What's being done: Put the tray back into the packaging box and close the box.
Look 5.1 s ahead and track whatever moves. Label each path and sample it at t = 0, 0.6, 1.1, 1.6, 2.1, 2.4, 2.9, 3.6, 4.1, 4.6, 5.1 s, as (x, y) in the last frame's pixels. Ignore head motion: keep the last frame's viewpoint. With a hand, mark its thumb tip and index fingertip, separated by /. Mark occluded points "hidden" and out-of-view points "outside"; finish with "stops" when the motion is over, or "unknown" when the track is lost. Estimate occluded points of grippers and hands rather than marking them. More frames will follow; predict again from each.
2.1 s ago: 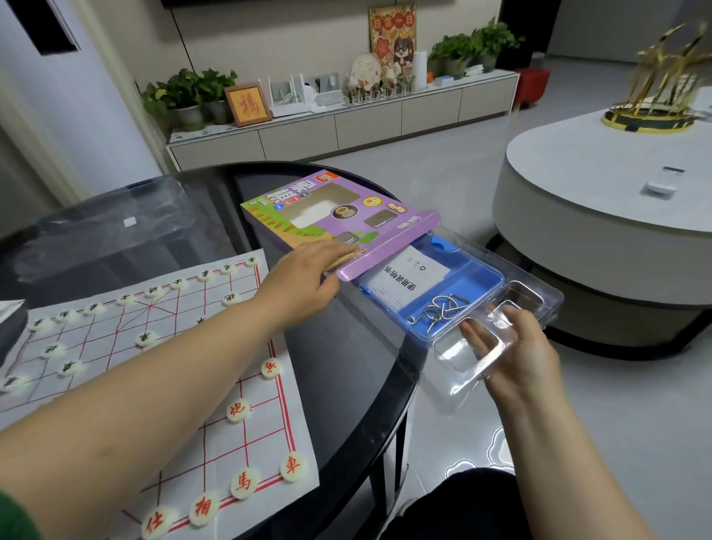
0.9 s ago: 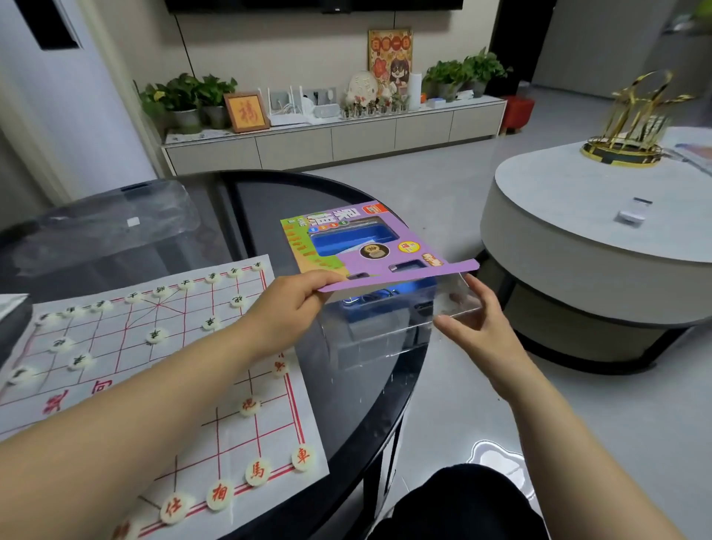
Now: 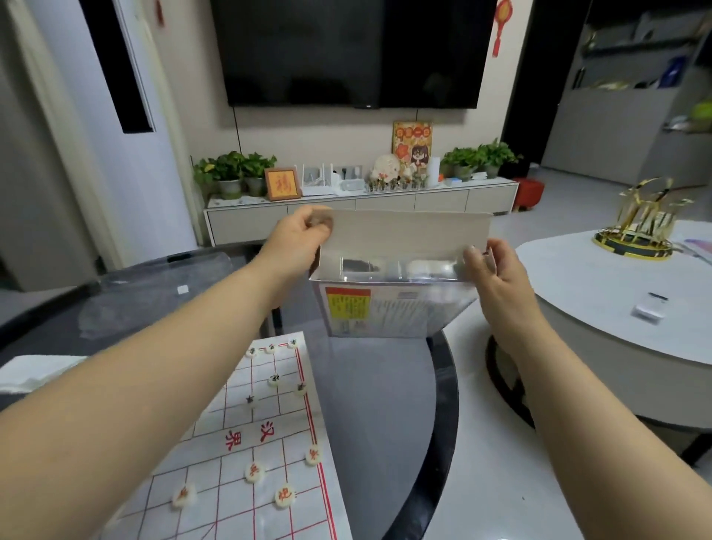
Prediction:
purple chess packaging box: (398, 284) (385, 283) (384, 283) (383, 284) (384, 289) (384, 288) (385, 287) (386, 290) (386, 294) (390, 300) (390, 301)
left hand: (332, 220)/(346, 215) (330, 176)/(340, 178) (329, 187)/(340, 190) (331, 199)/(340, 186) (338, 215)/(334, 184) (345, 206)/(336, 190) (341, 200)/(344, 189) (337, 208)/(346, 195) (367, 231)/(364, 203) (373, 233)/(377, 195) (377, 239)/(382, 198)
right hand: (461, 246)/(461, 249) (446, 171)/(430, 196) (443, 192)/(440, 196) (440, 202)/(438, 190) (441, 197)/(435, 197) (446, 195)/(434, 195) (440, 198)/(434, 197) (441, 200)/(434, 200) (450, 197)/(434, 206) (445, 214)/(445, 199) (433, 209)/(438, 197)

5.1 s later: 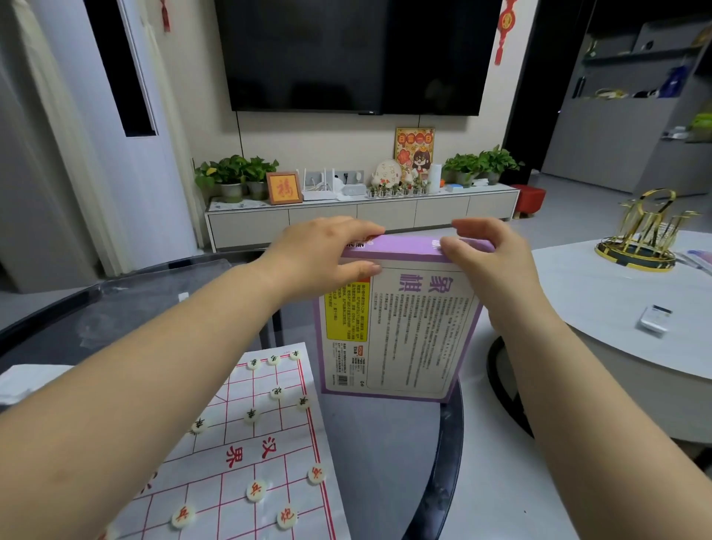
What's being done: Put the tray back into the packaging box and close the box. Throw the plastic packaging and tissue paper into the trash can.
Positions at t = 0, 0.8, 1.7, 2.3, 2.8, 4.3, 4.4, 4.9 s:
purple chess packaging box: (397, 321) (422, 384) (413, 369) (314, 352) (231, 328) (296, 278) (295, 278) (285, 286)
left hand: (386, 258)/(390, 214) (402, 462)/(411, 419) (375, 384)/(370, 376) (260, 373)/(256, 352) (187, 349)/(193, 341) (195, 326)/(194, 314) (185, 328)/(185, 315) (36, 413)/(38, 387)
right hand: (443, 228)/(448, 215) (473, 407)/(464, 400) (476, 395)/(462, 403) (354, 359)/(346, 370) (288, 337)/(283, 340) (293, 309)/(295, 293) (288, 305)/(295, 294) (191, 307)/(229, 294)

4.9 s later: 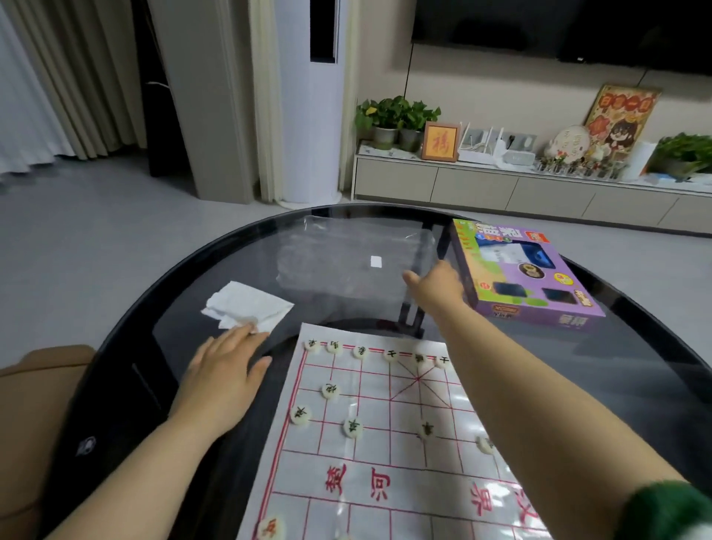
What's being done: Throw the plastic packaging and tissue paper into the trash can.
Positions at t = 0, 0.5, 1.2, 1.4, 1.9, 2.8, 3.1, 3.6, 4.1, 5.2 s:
clear plastic packaging bag: (356, 262) (351, 258) (209, 319) (215, 395) (192, 360) (194, 403) (197, 407) (232, 484) (174, 506) (175, 495)
left hand: (264, 347)/(262, 317) (255, 334)/(255, 307) (97, 325)/(96, 202) (58, 384)/(91, 377) outside/(26, 393) outside outside (85, 519)/(128, 495) (44, 483)/(54, 479) outside/(91, 525)
right hand: (401, 270)/(436, 265) (407, 261)/(411, 262) unknown

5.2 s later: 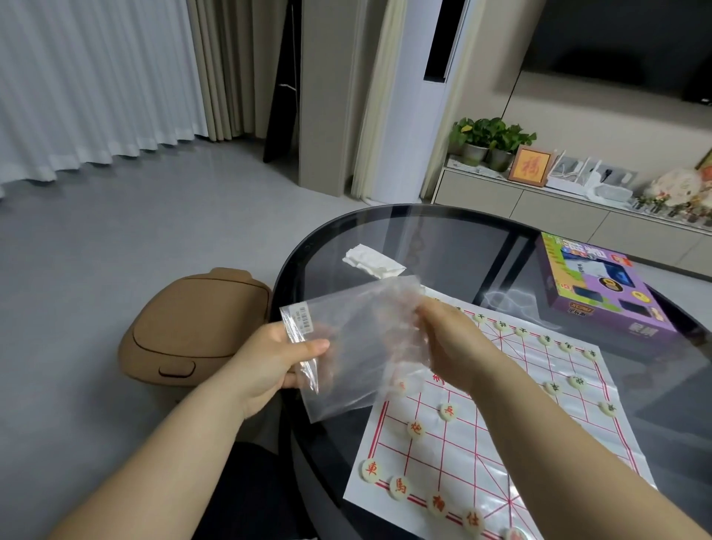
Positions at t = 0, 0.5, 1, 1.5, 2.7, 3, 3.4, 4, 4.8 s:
clear plastic packaging bag: (356, 345) (366, 353) (354, 341) (357, 329) (268, 309) (271, 306) (266, 335) (212, 385) (241, 350)
white tissue paper: (374, 263) (374, 263) (374, 263) (374, 263) (369, 263) (364, 257) (248, 277) (214, 350) (226, 324)
brown trash can lid: (200, 318) (200, 318) (200, 318) (200, 318) (200, 318) (200, 318) (200, 318) (200, 318) (187, 290)
left hand: (329, 343)/(338, 332) (330, 333)/(344, 324) (366, 350)/(361, 341) (338, 328)/(353, 325) (258, 300)/(236, 287) (260, 299)/(257, 289) (239, 302)/(249, 294) (194, 336)/(215, 334) (196, 389)/(187, 347)
right hand: (400, 296)/(377, 307) (388, 326)/(388, 325) (381, 284)/(360, 296) (354, 330)/(348, 317) (377, 263)/(391, 258) (366, 258)/(371, 259) (260, 285)/(271, 279) (219, 341)/(229, 329) (239, 309)/(243, 308)

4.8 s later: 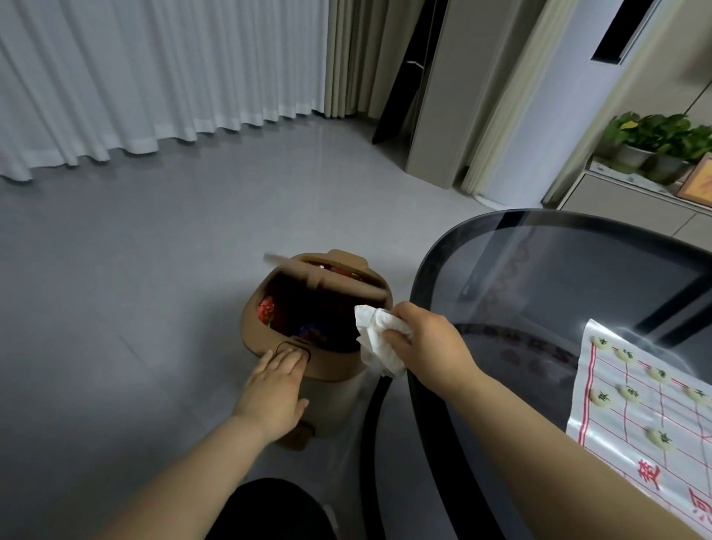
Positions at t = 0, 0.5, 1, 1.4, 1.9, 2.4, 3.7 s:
clear plastic packaging bag: (378, 363) (334, 365) hidden hidden hidden hidden hidden
white tissue paper: (378, 334) (346, 335) (322, 329) (333, 343) (333, 343) hidden hidden
brown trash can lid: (326, 277) (339, 252) (339, 252) (339, 252) (337, 264) (323, 301) (367, 343)
left hand: (313, 385)/(309, 336) (354, 334)/(357, 313) (314, 313)/(319, 315) (306, 273)/(307, 249) (347, 265)/(343, 240) (327, 356)/(306, 364) (536, 413)/(535, 384)
right hand: (385, 315)/(385, 312) (347, 325)/(343, 320) (404, 291)/(412, 272) (401, 293)/(413, 274) (407, 294)/(413, 282) (405, 294)/(414, 278) outside

